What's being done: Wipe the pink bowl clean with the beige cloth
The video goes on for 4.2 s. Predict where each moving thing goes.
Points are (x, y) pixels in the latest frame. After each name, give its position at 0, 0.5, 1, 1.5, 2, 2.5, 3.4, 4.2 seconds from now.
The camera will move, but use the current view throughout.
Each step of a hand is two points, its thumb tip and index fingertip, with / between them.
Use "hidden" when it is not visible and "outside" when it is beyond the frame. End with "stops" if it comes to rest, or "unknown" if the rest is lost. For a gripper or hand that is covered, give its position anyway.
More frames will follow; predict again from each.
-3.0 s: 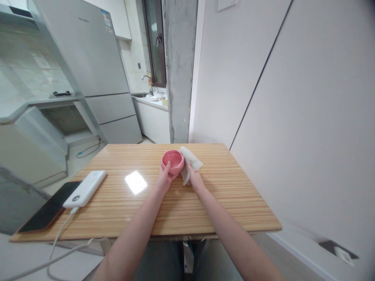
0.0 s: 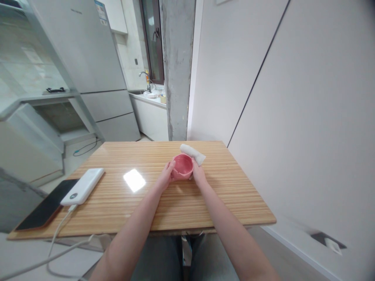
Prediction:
pink bowl: (182, 166) (181, 167) (179, 163) (173, 163) (174, 164) (172, 162) (167, 161) (190, 162)
beige cloth: (193, 155) (191, 157) (189, 160) (187, 162) (189, 161) (187, 163) (184, 162) (180, 177)
left hand: (175, 161)/(177, 161) (176, 162)/(175, 160) (176, 163)/(172, 156) (166, 158)/(168, 157) (170, 160)/(172, 158) (167, 162)/(168, 160) (163, 161)/(167, 157) (176, 162)/(179, 162)

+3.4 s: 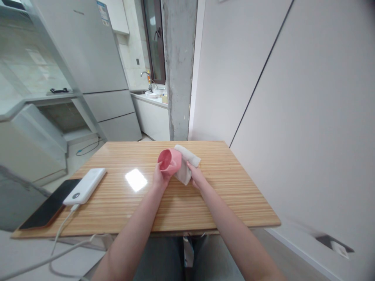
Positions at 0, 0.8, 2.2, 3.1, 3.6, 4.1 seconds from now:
pink bowl: (169, 162) (192, 163) hidden (226, 160) stops
beige cloth: (186, 162) (182, 177) (182, 173) (182, 173) (185, 176) (181, 171)
left hand: (165, 162)/(168, 157) (178, 162)/(181, 162) (173, 171)/(173, 165) (173, 168)/(173, 162) (181, 166)/(181, 171) (158, 160)/(158, 160)
right hand: (186, 161)/(184, 159) (199, 158)/(198, 153) unknown

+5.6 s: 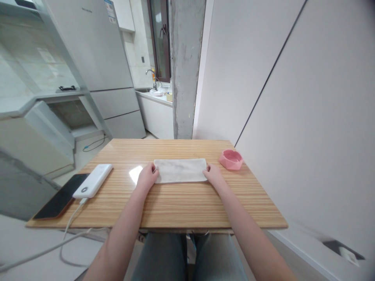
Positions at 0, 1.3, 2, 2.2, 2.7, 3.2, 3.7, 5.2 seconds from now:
pink bowl: (231, 160) (231, 160) (231, 160) (231, 160) (231, 160) (231, 160) (231, 160) (151, 159)
beige cloth: (180, 170) (176, 168) (183, 169) (183, 170) (199, 180) (246, 193) (250, 194) (250, 194)
left hand: (156, 170)/(156, 170) (159, 162)/(159, 159) (193, 182)/(195, 178) (171, 163)/(176, 168) (171, 162)/(174, 169) (183, 168)/(181, 175) unknown
right hand: (206, 171)/(206, 171) (189, 173)/(193, 165) (199, 166)/(196, 161) (182, 167)/(180, 159) (187, 184)/(189, 170) (239, 192)/(233, 179) (183, 176)/(174, 170) (154, 167)/(152, 167)

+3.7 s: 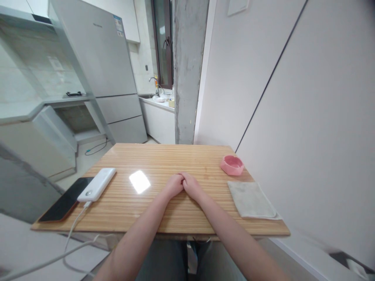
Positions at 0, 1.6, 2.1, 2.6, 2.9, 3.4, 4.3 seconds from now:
pink bowl: (232, 165) (154, 164) (136, 166) stops
beige cloth: (252, 200) (252, 200) (252, 200) (252, 200) (253, 198) (142, 197) (123, 196)
right hand: (184, 181)/(175, 175) (156, 172)/(154, 171) (137, 173)/(137, 173) (173, 187)/(175, 175) (239, 197)/(239, 195) (180, 203)/(176, 198) (191, 175)/(185, 171)

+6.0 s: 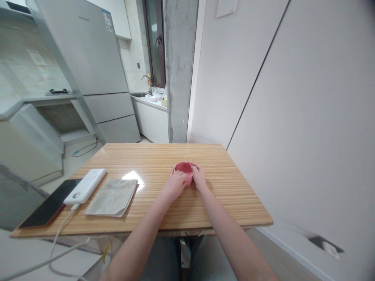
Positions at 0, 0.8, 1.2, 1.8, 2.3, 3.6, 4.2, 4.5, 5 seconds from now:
pink bowl: (184, 172) (183, 175) (182, 174) (181, 172) (176, 159) stops
beige cloth: (113, 197) (129, 189) (190, 176) (188, 171) (181, 168) (183, 165) stops
left hand: (188, 183)/(189, 182) (124, 187)/(123, 186) (171, 161)/(170, 157) (177, 170)/(178, 170) (174, 160)/(170, 154) (175, 162)/(169, 153) (174, 163)/(167, 152) (178, 166)/(168, 151) (177, 165)/(168, 150)
right hand: (192, 166)/(188, 163) (193, 165)/(192, 159) (193, 165)/(190, 165) (182, 185)/(182, 179) (178, 177)/(174, 174) (177, 172)/(173, 168) (176, 171)/(172, 166) stops

